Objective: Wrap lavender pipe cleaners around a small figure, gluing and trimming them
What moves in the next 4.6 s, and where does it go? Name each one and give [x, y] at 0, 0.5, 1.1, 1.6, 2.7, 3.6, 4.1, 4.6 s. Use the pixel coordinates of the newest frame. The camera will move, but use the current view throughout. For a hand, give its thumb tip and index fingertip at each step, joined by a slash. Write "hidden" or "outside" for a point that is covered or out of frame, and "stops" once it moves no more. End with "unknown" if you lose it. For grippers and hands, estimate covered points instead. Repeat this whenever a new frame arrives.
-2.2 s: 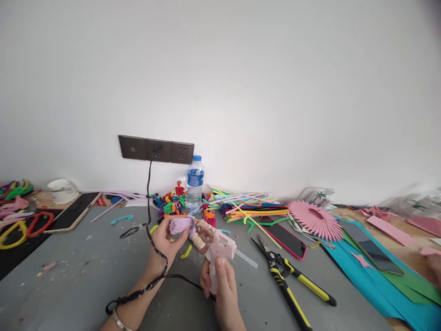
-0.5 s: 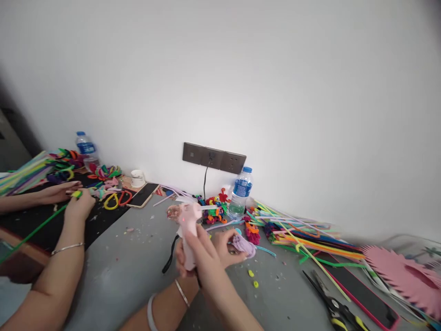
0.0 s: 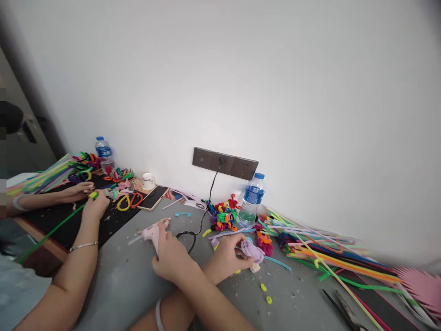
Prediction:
lavender pipe cleaner figure: hidden [239, 232] [253, 250] [254, 248] [248, 240] [250, 240] [256, 250] [258, 253]
pink hot glue gun: [156, 234] [167, 237] stops
yellow and black cutting pliers: [348, 314] [348, 314] [348, 314] outside [305, 283] [339, 311] outside outside
right hand: [158, 261]/[161, 223] [242, 241]/[237, 232] [324, 289]/[319, 283] outside [300, 297]/[292, 274] [331, 320]/[328, 299] [298, 278]/[293, 273] [282, 263]/[279, 266]

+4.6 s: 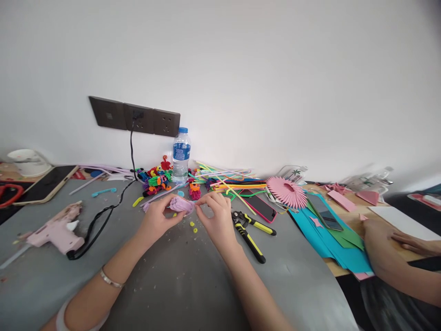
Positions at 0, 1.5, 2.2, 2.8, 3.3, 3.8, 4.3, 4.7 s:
right hand: [199, 204]/[197, 208] [194, 205]/[189, 207] stops

